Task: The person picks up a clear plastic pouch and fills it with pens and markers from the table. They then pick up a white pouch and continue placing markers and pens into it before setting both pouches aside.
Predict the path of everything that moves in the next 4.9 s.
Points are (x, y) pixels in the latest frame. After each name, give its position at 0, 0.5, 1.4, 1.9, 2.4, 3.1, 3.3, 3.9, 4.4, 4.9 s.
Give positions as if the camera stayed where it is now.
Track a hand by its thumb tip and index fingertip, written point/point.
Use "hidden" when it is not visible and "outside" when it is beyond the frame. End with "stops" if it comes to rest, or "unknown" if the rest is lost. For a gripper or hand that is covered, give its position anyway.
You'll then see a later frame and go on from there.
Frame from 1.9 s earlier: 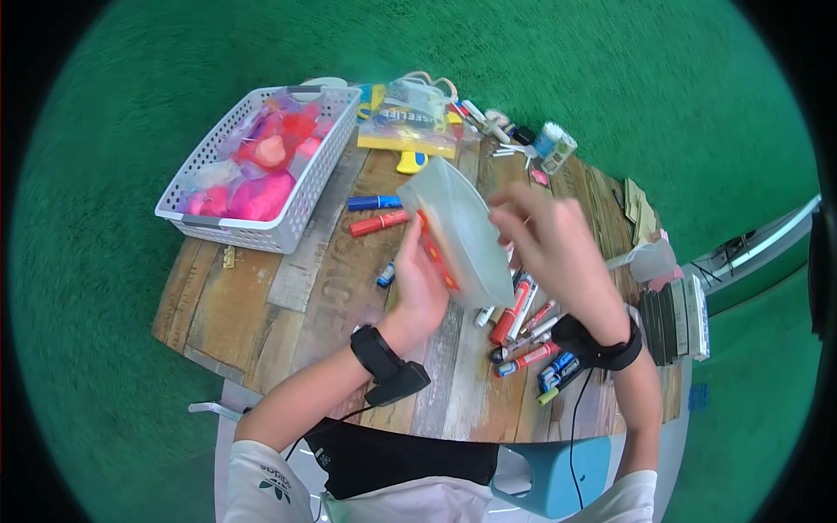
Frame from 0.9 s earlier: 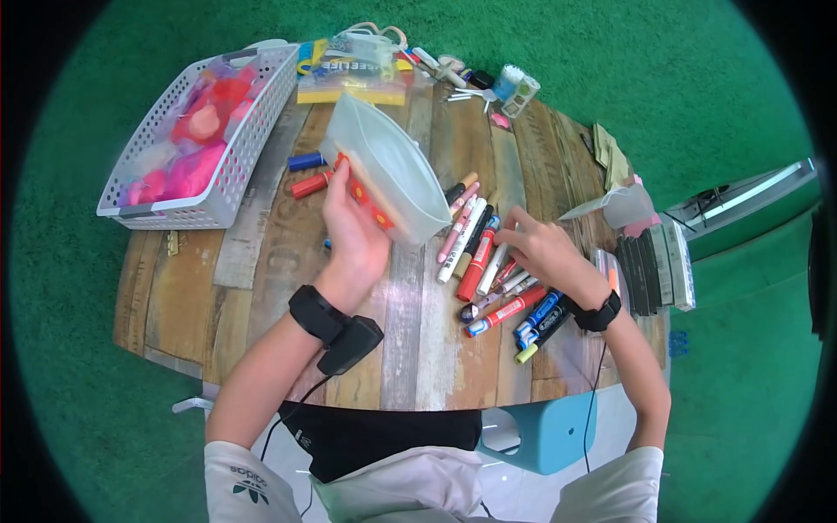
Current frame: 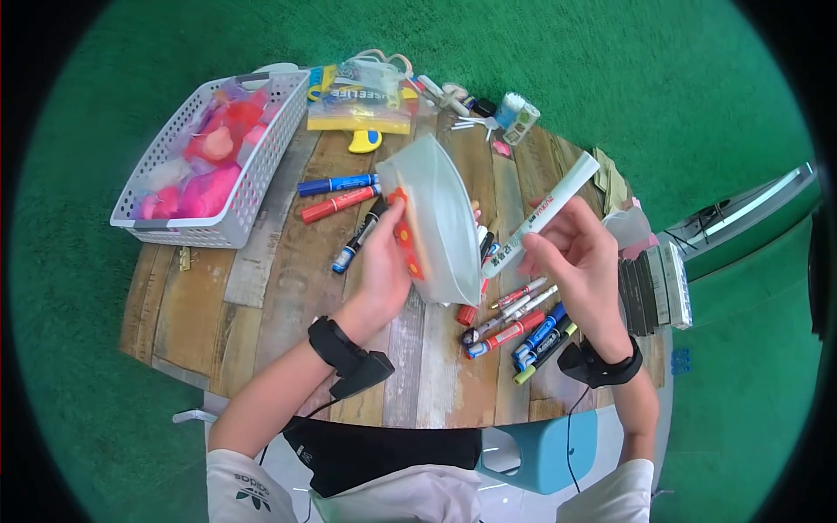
translucent pouch with orange flowers: (434, 220) (435, 224) (463, 239) (446, 230) (445, 231) (435, 222) (434, 220) (422, 209) (408, 207) (438, 225)
white marker: (540, 216) (419, 234) (446, 235) (445, 245) (445, 241) (428, 232) (426, 232) (424, 213) (413, 200) (451, 219)
pair of thin red and white pens: (526, 297) (526, 297) (526, 297) (526, 297) (526, 297) (514, 294) (532, 260) (607, 164) (500, 201) (492, 216)
left hand: (404, 199)/(432, 190) (395, 203)/(419, 194) (434, 221)/(454, 211) (420, 211)/(444, 203) (416, 210)/(442, 199) (388, 203)/(419, 198) (388, 201)/(422, 197) (381, 195)/(403, 181) (372, 194)/(397, 180) (412, 212)/(434, 204)
right hand: (526, 241)/(532, 209) (478, 257)/(471, 234) (482, 281)/(471, 255) (544, 251)/(540, 236) (555, 300)/(550, 292) (531, 294)/(531, 287) (546, 274)/(551, 265) (552, 193)/(550, 192) (480, 244)/(485, 237) (478, 231)/(477, 228)

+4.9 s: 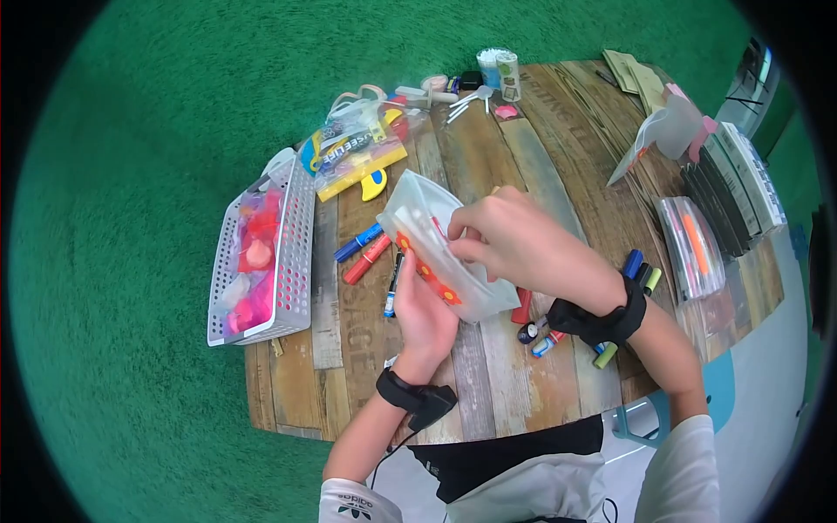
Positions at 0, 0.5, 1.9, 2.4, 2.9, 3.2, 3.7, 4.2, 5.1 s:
translucent pouch with orange flowers: (442, 246) (364, 242) (382, 237) (392, 236) (407, 246) (418, 249) (424, 252) (441, 255) (450, 256)
white marker: (429, 248) (358, 253) hidden hidden hidden hidden hidden hidden hidden
pair of thin red and white pens: (446, 237) (362, 236) (381, 235) (390, 237) (403, 244) (418, 245) hidden hidden hidden
black marker with lime green caps: (625, 320) (625, 320) (635, 326) (615, 187) (415, 207) (428, 233) (437, 243) (451, 252) (463, 252)
left hand: (405, 251)/(434, 225) (329, 247)/(371, 224) (339, 246)/(381, 222) (342, 246)/(382, 217) (356, 253)/(390, 218) (366, 257)/(405, 226) (382, 258)/(408, 228) (402, 259)/(425, 233) (415, 261)/(437, 235)
right hand: (464, 244)/(469, 238) (517, 203)/(517, 204) (654, 324)/(643, 304) (615, 264)/(628, 231) (431, 256)/(436, 219) (451, 267)/(461, 241) (443, 247)/(455, 240) (441, 200)/(438, 191) (448, 202)/(423, 170)

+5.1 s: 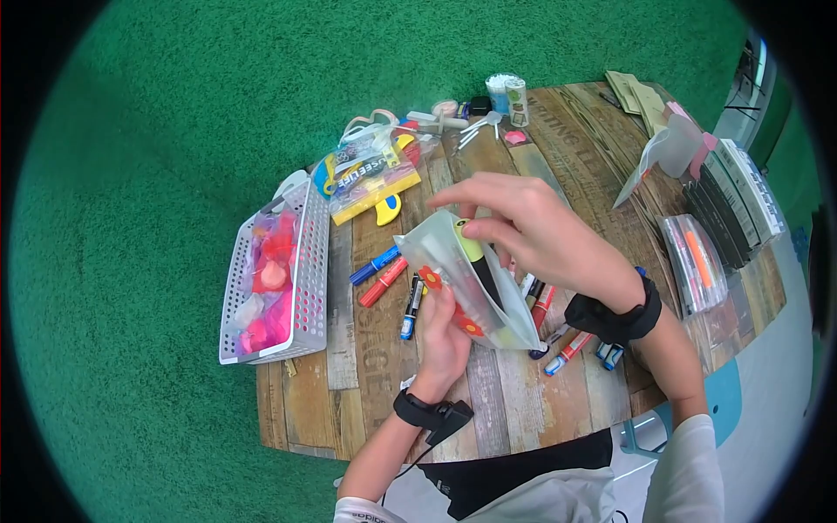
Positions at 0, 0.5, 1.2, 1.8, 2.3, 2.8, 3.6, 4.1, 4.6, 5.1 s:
translucent pouch with orange flowers: (467, 280) (483, 285) (455, 273) (446, 272) (430, 273) (384, 268) (367, 264) (329, 273) (417, 264) (437, 274)
pair of thin red and white pens: hidden hidden hidden hidden (426, 260) (385, 259) (368, 256) (329, 258) (412, 259) (431, 268)
black marker with lime green caps: (485, 277) (493, 288) (459, 281) (444, 277) (430, 284) (383, 273) (368, 271) (333, 277) (409, 270) (427, 280)
pair of pink pens: (504, 270) (504, 270) (504, 270) (504, 270) (504, 270) (504, 270) (495, 272) (493, 276) (479, 191) (448, 248)
left hand: (434, 285)/(454, 260) (454, 293)/(470, 269) (434, 284)/(448, 259) (432, 277)/(458, 262) (391, 273)/(420, 244) (351, 267)/(391, 247) (324, 273)/(361, 240) (294, 271)/(329, 241) (369, 263)/(398, 236) (402, 271)/(425, 244)
right hand: (470, 230)/(446, 200) (490, 230)/(477, 208) (465, 279)/(471, 259) (457, 271)/(462, 277) (450, 276)/(449, 232) (496, 199)/(510, 202) (514, 265)/(496, 257) (510, 265)/(499, 260) (497, 221)/(508, 199) (460, 281)/(479, 261)

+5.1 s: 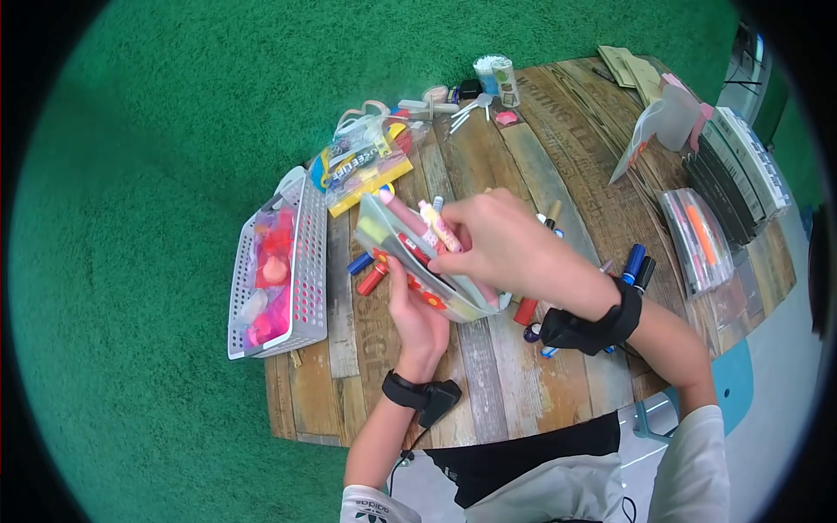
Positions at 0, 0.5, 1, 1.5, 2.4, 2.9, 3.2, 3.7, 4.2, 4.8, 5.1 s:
translucent pouch with orange flowers: (425, 259) (432, 258) (435, 259) (435, 253) (450, 260) (434, 263) (433, 260) (398, 258) (299, 256) (340, 301) (367, 323)
black marker with lime green caps: (415, 265) (432, 266) (437, 270) (421, 248) (440, 265) (425, 269) (426, 264) (398, 264) (299, 260) (340, 310) (366, 327)
pair of pink pens: (434, 233) (441, 237) (447, 264) (436, 245) (460, 267) (441, 271) (441, 258) (408, 255) (307, 248) (353, 298) (357, 328)
white marker with dark gray cap: (437, 248) (437, 248) (437, 248) (437, 248) (437, 248) (437, 248) (437, 248) (437, 248) (437, 248) (348, 241) (368, 335)
left hand: (389, 259)/(412, 230) (392, 260)/(421, 230) (394, 259)/(425, 243) (418, 261)/(427, 233) (415, 264)/(438, 236) (380, 265)/(412, 227) (381, 268)/(414, 229) (349, 268)/(382, 226) (271, 271)/(279, 232) (297, 325)/(313, 275) (329, 341)/(353, 283)
right hand: (441, 265)/(461, 244) (433, 248)/(454, 240) (444, 246)/(448, 237) (453, 259)/(461, 252) (440, 218)/(450, 202) (441, 256)/(469, 238) (446, 263)/(459, 236) (431, 226)/(451, 213) (445, 243)/(432, 242) (360, 265)/(361, 240) (374, 338)/(380, 314)

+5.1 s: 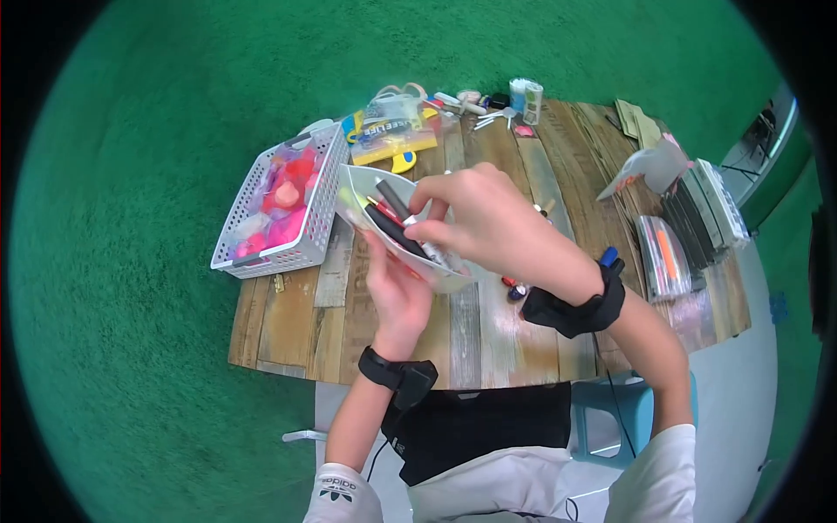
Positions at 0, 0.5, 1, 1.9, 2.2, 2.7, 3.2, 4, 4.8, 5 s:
translucent pouch with orange flowers: (396, 229) (351, 299) (384, 327) (428, 324) (468, 304) (522, 262) (415, 187) (388, 194) (429, 205) (436, 208)
black marker with lime green caps: (394, 233) (343, 300) (383, 322) (420, 324) (451, 303) (509, 260) (400, 183) (372, 193) hidden hidden
pair of pink pens: (369, 246) (358, 293) (396, 322) (434, 318) (468, 302) (532, 270) (423, 186) (393, 192) (430, 191) (432, 193)
white marker with dark gray cap: (411, 222) (357, 318) (392, 347) (437, 344) (467, 322) (523, 277) (408, 197) (383, 206) hidden hidden
pen with round purple topper: (518, 293) (518, 293) (518, 293) (487, 258) (478, 281) (518, 233) (407, 176) (377, 184) (418, 187) (426, 190)
black marker with gold caps: hidden (529, 231) (529, 231) (529, 231) (529, 231) (529, 231) (529, 231) (526, 237) (448, 189) (447, 191)
left hand: (361, 232)/(391, 196) (316, 302)/(339, 278) (352, 319)/(393, 310) (385, 332)/(410, 304) (451, 315)/(466, 281) (492, 260)/(513, 235) (383, 181)/(416, 161) (349, 194)/(381, 173) (401, 199)/(427, 186) (407, 204)/(432, 190)
right hand: (420, 221)/(425, 208) (520, 154)/(521, 161) (610, 226)/(611, 225) (537, 277)/(526, 256) (517, 305)/(513, 280) (556, 257)/(553, 243) (619, 244)/(618, 241) (535, 235)/(523, 225) (435, 180)/(441, 173) (435, 182)/(442, 172)

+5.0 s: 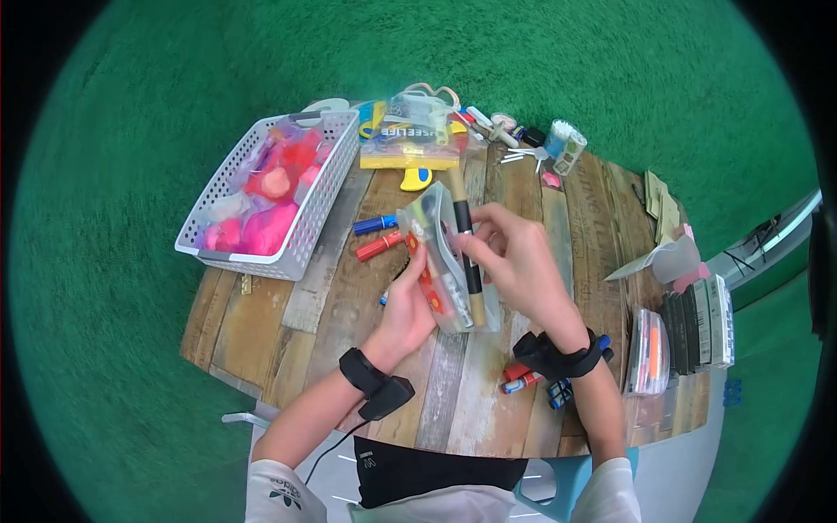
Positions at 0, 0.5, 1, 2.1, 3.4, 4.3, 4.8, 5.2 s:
translucent pouch with orange flowers: (447, 259) (449, 262) (443, 263) (411, 245) (448, 259) (378, 229) (381, 226) (402, 233)
pair of pink pens: (449, 242) (451, 248) hidden (419, 249) hidden hidden hidden hidden
pen with round purple topper: (441, 231) (439, 237) hidden (404, 230) hidden (366, 209) (367, 207) (392, 215)
black marker with gold caps: (467, 246) (478, 243) (471, 255) (549, 297) hidden hidden hidden (575, 288)
white marker with black lettering: (505, 291) (505, 291) (505, 291) (505, 291) (451, 237) (370, 222) (376, 220) (400, 225)
pale marker with yellow cap: (455, 235) (455, 235) (455, 235) (455, 235) (455, 235) (455, 235) (446, 236) (584, 171)
left hand: (417, 246)/(447, 235) (420, 250)/(448, 240) (415, 250)/(445, 242) (374, 234)/(411, 216) (410, 243)/(440, 233) (346, 219)/(397, 208) (344, 221)/(384, 207) (370, 226)/(396, 207)
right hand: (463, 242)/(471, 228) (476, 236)/(483, 218) (467, 261)/(476, 246) (543, 297)/(554, 288) (476, 274)/(467, 255) (469, 243)/(459, 224) (461, 245)/(449, 229) (612, 171)/(600, 146)

